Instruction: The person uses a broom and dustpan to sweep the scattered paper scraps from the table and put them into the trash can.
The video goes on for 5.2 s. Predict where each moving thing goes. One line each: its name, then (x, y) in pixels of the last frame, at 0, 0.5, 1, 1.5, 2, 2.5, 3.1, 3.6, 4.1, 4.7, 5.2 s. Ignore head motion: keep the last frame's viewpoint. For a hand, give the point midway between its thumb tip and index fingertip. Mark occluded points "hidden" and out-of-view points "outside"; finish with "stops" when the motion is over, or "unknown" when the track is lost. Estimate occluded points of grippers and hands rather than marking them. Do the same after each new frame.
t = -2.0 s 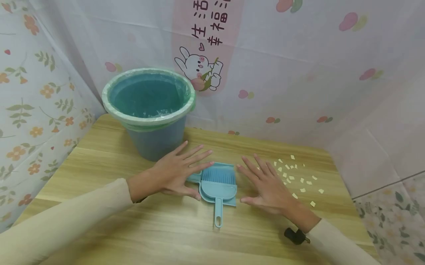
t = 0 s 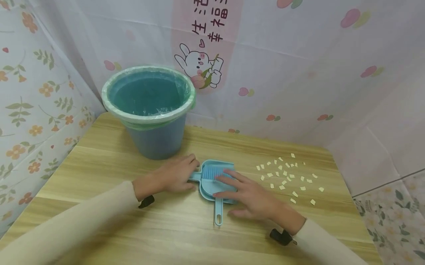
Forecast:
light blue hand brush: (217, 187) (217, 187) (217, 187) (217, 187) (222, 181) (247, 166) (256, 181) (255, 183) (256, 182) (267, 179) (286, 170)
right hand: (223, 206) (218, 207) (218, 208) (217, 209) (230, 194) (252, 170) (261, 176) (259, 179) (260, 177) (272, 171) (289, 162)

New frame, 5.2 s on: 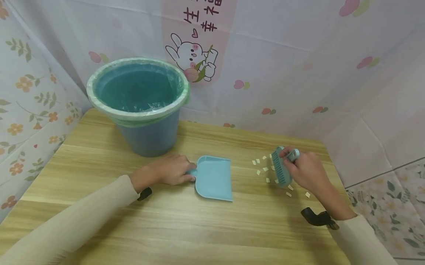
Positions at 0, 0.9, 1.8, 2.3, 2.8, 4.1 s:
light blue hand brush: (283, 165) (264, 151) (244, 177) (266, 174) (261, 184) (229, 177)
bunch of yellow paper scraps: (263, 169) (264, 169) (246, 183) (245, 182) (245, 182) (224, 179)
right hand: (286, 157) (267, 156) (253, 185) (266, 170) (258, 174) (230, 168)

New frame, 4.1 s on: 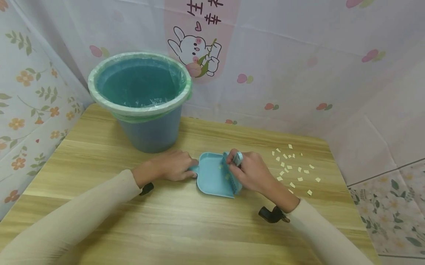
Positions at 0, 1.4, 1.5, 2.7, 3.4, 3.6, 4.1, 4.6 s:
light blue hand brush: (232, 173) (250, 179) (249, 178) (221, 165) (242, 164) (251, 169) (256, 172) (256, 174)
bunch of yellow paper scraps: (227, 174) (218, 173) (218, 173) (210, 173) stops
right hand: (233, 164) (248, 170) (246, 169) (222, 156) (248, 153) (258, 156) (263, 161) (261, 162)

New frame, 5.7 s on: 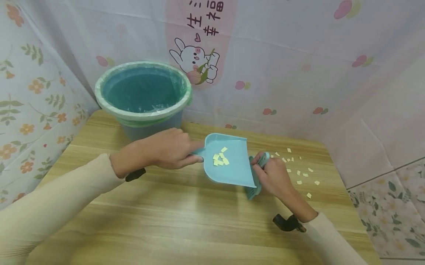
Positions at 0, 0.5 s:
light blue dustpan: (226, 159) (227, 134)
bunch of yellow paper scraps: (220, 158) (221, 133)
left hand: (200, 158) (196, 134)

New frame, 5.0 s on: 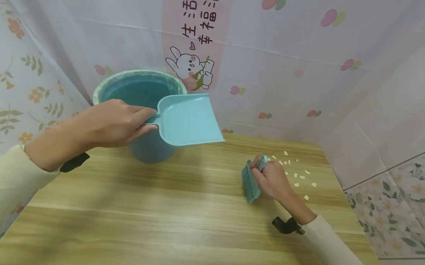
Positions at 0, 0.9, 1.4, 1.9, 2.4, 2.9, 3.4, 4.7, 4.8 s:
light blue dustpan: (187, 120) (211, 169) (212, 176) stops
light blue hand brush: (252, 180) (252, 180) (250, 179) (252, 181) (252, 180) (258, 176) (285, 166) (268, 174) (264, 175)
bunch of yellow paper scraps: hidden hidden hidden hidden hidden hidden (273, 176) (266, 183) (261, 183)
left hand: (156, 125) (188, 168) (194, 174) stops
right hand: (256, 168) (255, 168) (255, 168) (255, 169) (255, 169) (263, 165) (287, 156) (266, 166) (263, 168)

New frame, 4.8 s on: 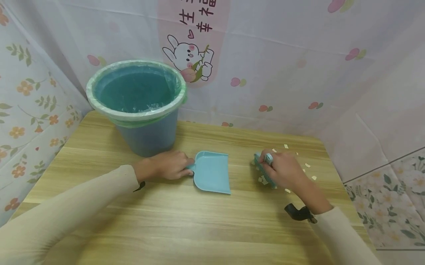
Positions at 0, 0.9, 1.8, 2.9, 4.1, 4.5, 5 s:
light blue hand brush: (266, 169) (253, 166) (264, 175) (257, 174) (226, 169) (230, 161) (245, 163)
bunch of yellow paper scraps: (262, 177) (255, 177) (252, 177) (244, 173) (220, 172) (213, 173) (213, 173)
right hand: (264, 162) (258, 170) (263, 164) (252, 164) (226, 159) (233, 152) (244, 153)

